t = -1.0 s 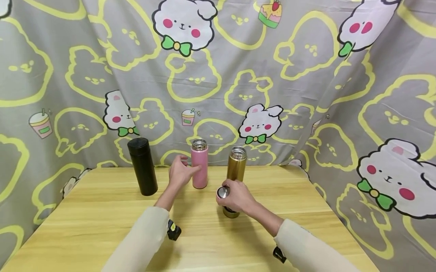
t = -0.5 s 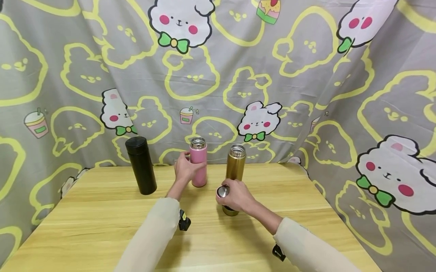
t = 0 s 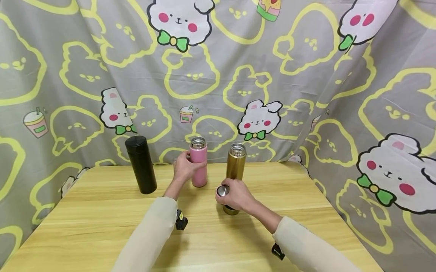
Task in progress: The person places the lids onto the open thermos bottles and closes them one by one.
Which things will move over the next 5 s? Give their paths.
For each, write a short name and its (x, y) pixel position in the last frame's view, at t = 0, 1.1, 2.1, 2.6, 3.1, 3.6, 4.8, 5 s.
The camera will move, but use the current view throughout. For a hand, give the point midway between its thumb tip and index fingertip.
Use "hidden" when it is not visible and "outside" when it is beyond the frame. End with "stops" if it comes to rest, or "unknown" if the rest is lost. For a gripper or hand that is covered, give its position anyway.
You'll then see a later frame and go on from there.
pink thermos bottle: (199, 164) (203, 190) stops
pink lid with steel top: (222, 193) (227, 192) (225, 159) (209, 153) (202, 161) stops
left hand: (199, 160) (204, 186) stops
right hand: (219, 194) (223, 194) (219, 161) (204, 154) (197, 163) stops

